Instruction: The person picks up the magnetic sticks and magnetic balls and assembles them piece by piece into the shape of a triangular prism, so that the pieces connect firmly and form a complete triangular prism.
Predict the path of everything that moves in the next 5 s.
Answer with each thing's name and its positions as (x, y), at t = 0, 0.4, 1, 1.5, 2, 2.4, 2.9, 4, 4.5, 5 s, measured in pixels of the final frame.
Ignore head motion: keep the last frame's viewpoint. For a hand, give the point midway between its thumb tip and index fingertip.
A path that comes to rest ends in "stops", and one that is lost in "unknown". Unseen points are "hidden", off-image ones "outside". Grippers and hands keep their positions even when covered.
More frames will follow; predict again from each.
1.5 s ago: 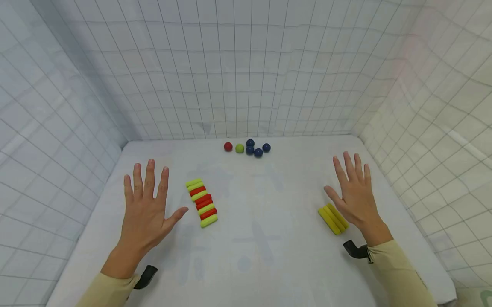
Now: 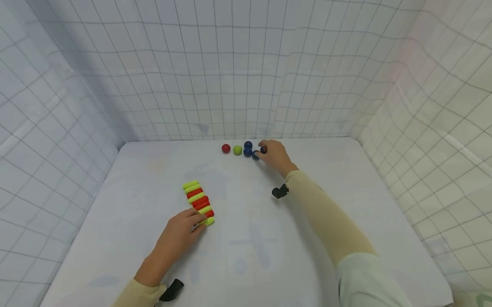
dark blue magnetic ball: (255, 155) (256, 155) (258, 153) (260, 171) (261, 177) stops
short lime green magnetic stick: (208, 222) (209, 221) (210, 224) (214, 227) (219, 196) (232, 181) (242, 176) (248, 182) stops
left hand: (199, 226) (199, 226) (198, 228) (204, 231) (210, 199) (224, 184) (233, 176) (235, 172) (219, 141) (219, 143)
right hand: (249, 150) (247, 156) (250, 154) (252, 171) (253, 178) stops

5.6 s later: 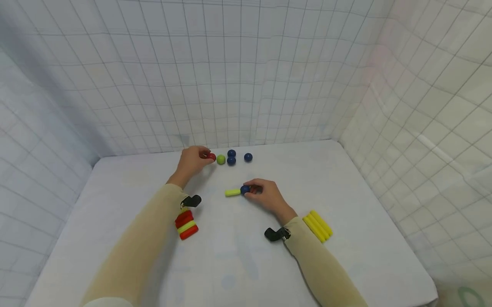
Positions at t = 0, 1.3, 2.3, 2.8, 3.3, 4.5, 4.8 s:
short lime green magnetic stick: (233, 193) (234, 191) (233, 189) (235, 185) (236, 185) (238, 182) (238, 181)
red magnetic ball: (212, 158) (222, 191) (221, 188) (225, 181) (226, 179) (230, 176) (231, 175)
short lime green magnetic stick: (171, 198) (171, 198) (174, 197) (175, 197) (176, 192) (234, 193) (236, 192)
left hand: (204, 156) (214, 191) (203, 182) (166, 195) (167, 192) (225, 192) (226, 190)

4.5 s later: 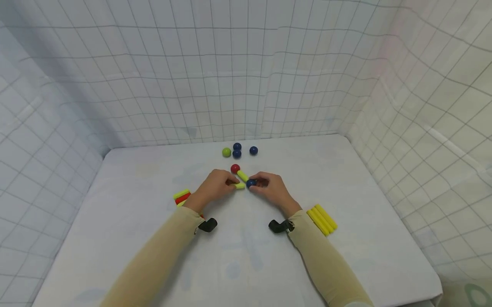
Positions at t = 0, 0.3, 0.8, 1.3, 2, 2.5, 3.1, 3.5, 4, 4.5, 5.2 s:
lime green magnetic ball: (227, 153) (227, 153) (227, 153) (227, 153) (223, 157) (221, 170) (228, 187) stops
short lime green magnetic stick: (181, 194) (181, 194) (181, 194) (181, 194) (181, 194) (181, 194) (181, 194) (181, 194) (181, 194) (184, 192) (205, 174)
left hand: (230, 185) (231, 183) (228, 174) (219, 150) (217, 157) (215, 171) (220, 188) (219, 186) (183, 179) (175, 192) (198, 174)

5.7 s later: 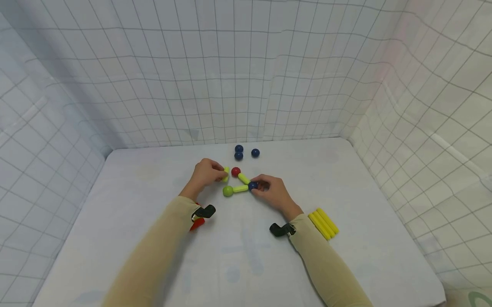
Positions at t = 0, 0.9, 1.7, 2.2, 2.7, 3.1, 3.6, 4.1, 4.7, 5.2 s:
short lime green magnetic stick: (226, 174) (233, 181) stops
short red magnetic stick: (184, 200) (184, 200) (184, 200) (185, 199) (187, 194) (203, 169) (230, 158) (235, 161) stops
left hand: (217, 173) (223, 181) (189, 182) (178, 197) (180, 193) (197, 168) (223, 157) (228, 160) (212, 157) (179, 180)

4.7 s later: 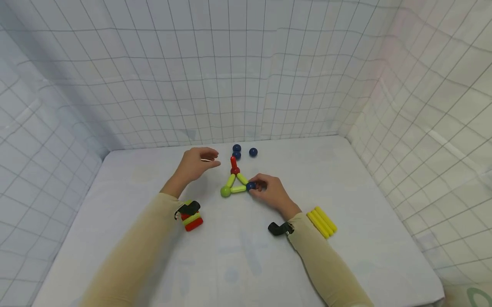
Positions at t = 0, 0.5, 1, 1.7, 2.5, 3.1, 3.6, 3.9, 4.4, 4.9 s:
short lime green magnetic stick: (185, 206) (185, 206) (186, 203) (188, 192) (245, 173) (249, 178) stops
left hand: (210, 159) (178, 183) (177, 202) (182, 193) (237, 172) (243, 178) (244, 178) (235, 169) (188, 180) (183, 205)

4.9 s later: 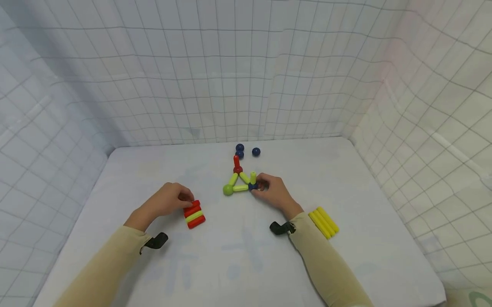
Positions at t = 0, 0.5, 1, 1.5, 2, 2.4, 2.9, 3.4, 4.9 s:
short red magnetic stick: (192, 205) (193, 199) (210, 176) (226, 180) (227, 181) (227, 183) (228, 187) stops
dark blue magnetic ball: (240, 154) (240, 154) (240, 154) (240, 154) (240, 154) (240, 154) (240, 154) (240, 154) (228, 151)
left hand: (186, 202) (186, 201) (204, 177) (220, 179) (221, 181) (214, 175) (221, 150) (230, 149) (220, 150)

